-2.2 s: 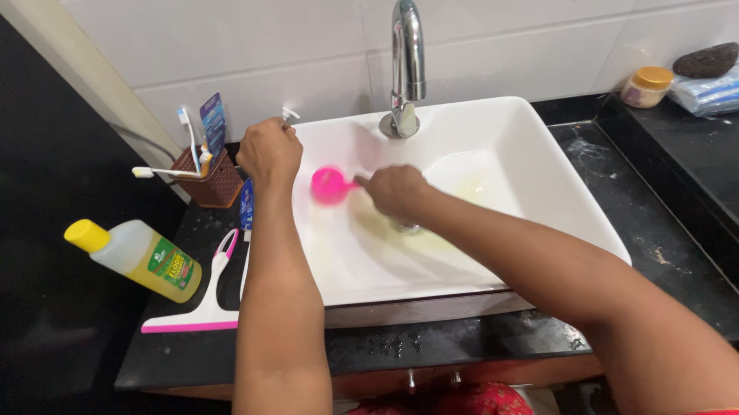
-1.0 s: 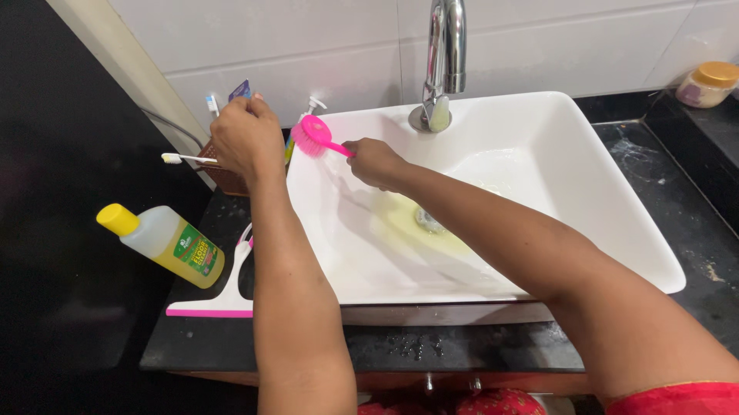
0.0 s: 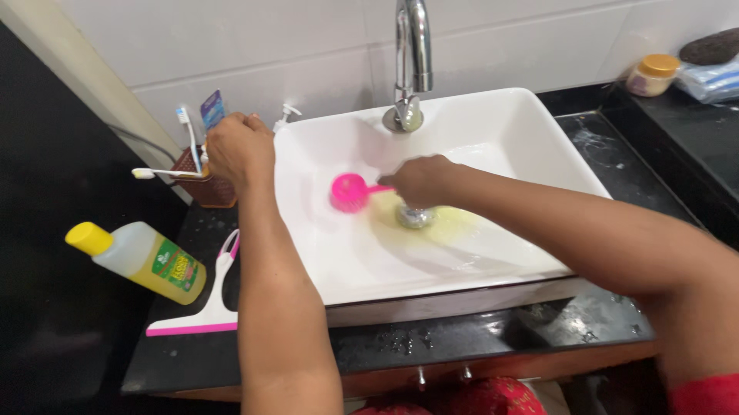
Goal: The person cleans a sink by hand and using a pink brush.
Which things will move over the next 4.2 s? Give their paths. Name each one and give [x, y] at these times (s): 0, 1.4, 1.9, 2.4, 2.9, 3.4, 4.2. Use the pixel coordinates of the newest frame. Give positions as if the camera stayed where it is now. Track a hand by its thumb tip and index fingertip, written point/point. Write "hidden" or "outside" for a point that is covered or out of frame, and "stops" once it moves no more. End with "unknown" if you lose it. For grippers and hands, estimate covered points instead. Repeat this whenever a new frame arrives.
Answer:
pink scrub brush: [363, 190] [534, 188] [469, 207] [458, 214] [414, 214] [339, 223] [423, 187]
left hand: [252, 115]/[248, 125] [264, 126]/[258, 131] [268, 126]/[262, 130] [270, 124]/[264, 130] [269, 120]/[262, 126] [275, 122]/[267, 126] [271, 129]/[264, 137]
right hand: [404, 194]/[380, 185] [594, 163]/[554, 171] [503, 197]/[508, 203] [517, 204]/[485, 202] [460, 205]/[435, 203] [386, 213]/[362, 211] [473, 185]/[451, 177]

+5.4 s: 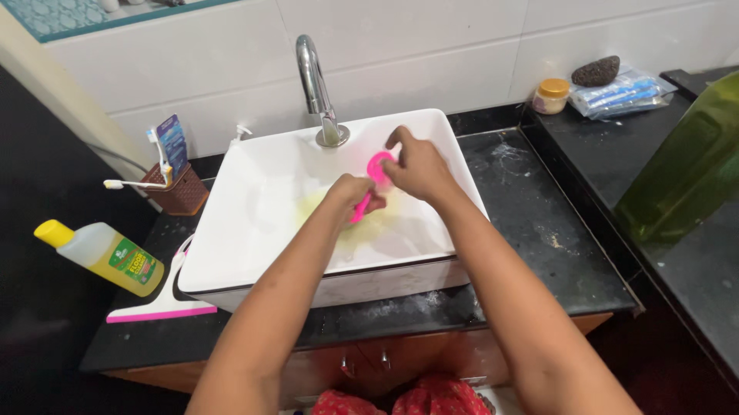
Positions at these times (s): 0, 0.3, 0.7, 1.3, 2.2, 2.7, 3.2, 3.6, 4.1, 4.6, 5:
pink scrub brush: [375, 180] [289, 202] [441, 224] [305, 218] [412, 182] [389, 172] [309, 164] [275, 214] [404, 203] [334, 198] [374, 217]
left hand: [374, 185]/[376, 194] [258, 207]/[265, 201] [395, 223]/[397, 225] [272, 220]/[271, 224] [390, 190]/[386, 193] [364, 183]/[362, 184] [285, 173]/[289, 166] [248, 217]/[247, 219] [379, 211]/[378, 213] [314, 207]/[316, 207] [350, 228]/[350, 225]
right hand: [389, 163]/[397, 147] [488, 137]/[502, 127] [490, 146]/[499, 138] [480, 147]/[491, 136] [484, 129]/[502, 125] [490, 136]/[500, 132] [484, 138]/[498, 129] [487, 139]/[499, 131] [487, 140]/[505, 129] [490, 143]/[501, 132] [488, 143]/[499, 134]

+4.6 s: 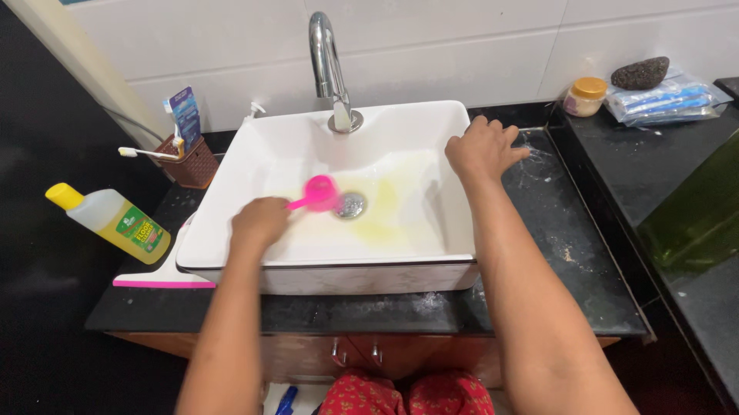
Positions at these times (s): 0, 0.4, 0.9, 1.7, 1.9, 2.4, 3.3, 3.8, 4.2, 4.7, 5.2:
pink scrub brush: [307, 199] [343, 220] [404, 225] [363, 190] [291, 190] [309, 193] [325, 216] [352, 213] [304, 206] [346, 192] [259, 181]
left hand: [286, 209]/[290, 208] [318, 231]/[320, 227] [373, 232]/[376, 226] [340, 197]/[337, 200] [267, 197]/[269, 199] [280, 196]/[282, 202] [296, 221]/[297, 225] [327, 220]/[331, 213] [281, 216]/[286, 215] [323, 205]/[329, 201] [236, 188]/[243, 188]

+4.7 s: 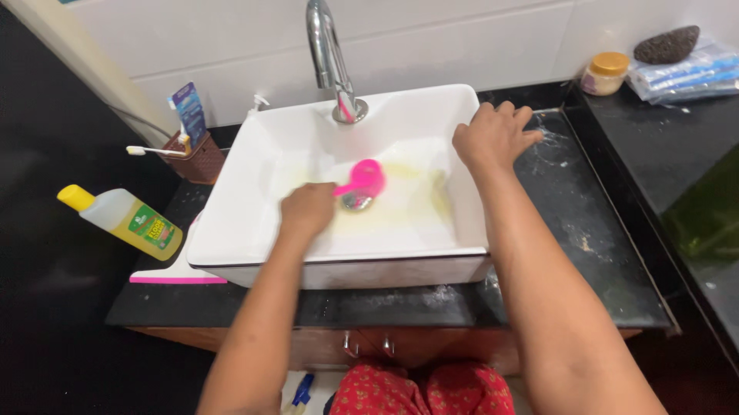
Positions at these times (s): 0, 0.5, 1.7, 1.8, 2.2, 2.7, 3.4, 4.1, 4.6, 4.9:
pink scrub brush: [353, 184] [265, 174] [250, 233] [274, 232] [373, 202] [360, 180] [426, 144] [252, 222] [391, 188] [270, 173]
left hand: [330, 198]/[336, 194] [243, 182]/[249, 182] [225, 245]/[231, 237] [243, 241]/[250, 241] [347, 208]/[349, 211] [340, 187]/[340, 189] [413, 156]/[412, 153] [234, 234]/[237, 233] [371, 199]/[367, 196] [260, 185]/[254, 185]
right hand: [469, 131]/[484, 121] [464, 136]/[481, 124] [472, 131]/[484, 121] [471, 131]/[485, 122] [476, 135]/[489, 124] [465, 129]/[485, 120] [466, 111]/[483, 120] stops

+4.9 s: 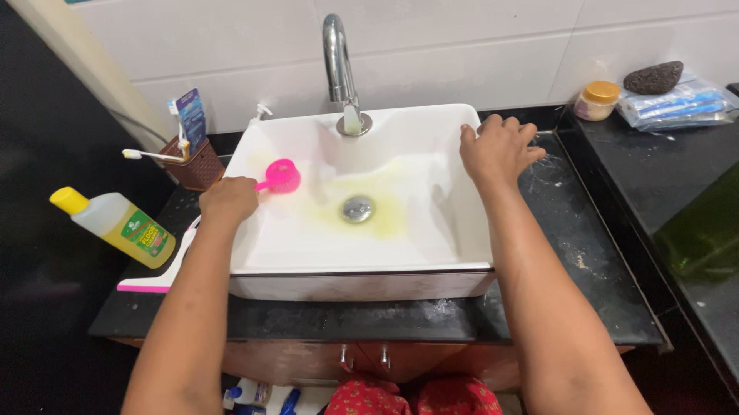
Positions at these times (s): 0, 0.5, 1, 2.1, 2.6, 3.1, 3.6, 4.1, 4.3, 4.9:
pink scrub brush: [270, 181] [399, 212] [314, 206] [383, 209] [382, 197] [381, 203] [384, 194] [390, 190] stops
left hand: [259, 192]/[253, 193] [375, 223]/[378, 220] [297, 216]/[298, 218] [336, 151]/[341, 154] [334, 126]/[330, 124] [327, 7]/[318, 9] [340, 65]/[320, 43] [342, 16]/[337, 31] [344, 41]/[330, 47] [337, 148]/[346, 141]
right hand: [466, 130]/[484, 136] [461, 132]/[483, 131] [423, 158]/[430, 149] [393, 211]/[389, 209] [398, 212]/[380, 205] [389, 223]/[380, 211] [371, 210]/[389, 200] [379, 206]/[396, 197] [378, 208]/[396, 197] [381, 211]/[396, 199]

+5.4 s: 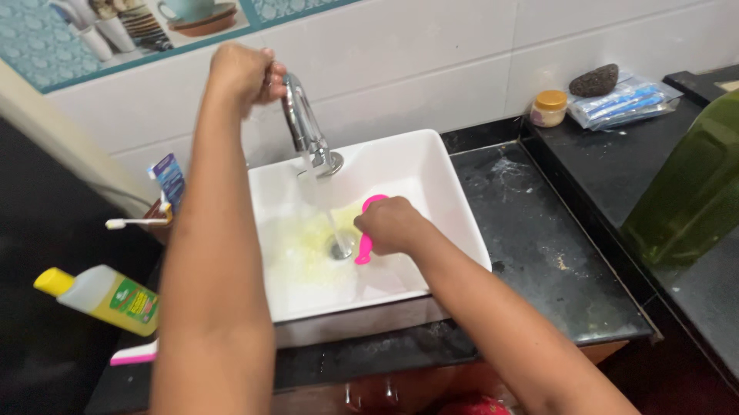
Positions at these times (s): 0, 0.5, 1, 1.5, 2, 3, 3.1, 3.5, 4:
left hand: [269, 49]/[278, 69] [285, 109]/[286, 100] [296, 127]/[306, 134] [297, 78]/[295, 81] [276, 175]/[294, 174] [297, 176]/[310, 170] [307, 184]/[319, 178] [266, 155]/[282, 137] [284, 156]/[295, 144]

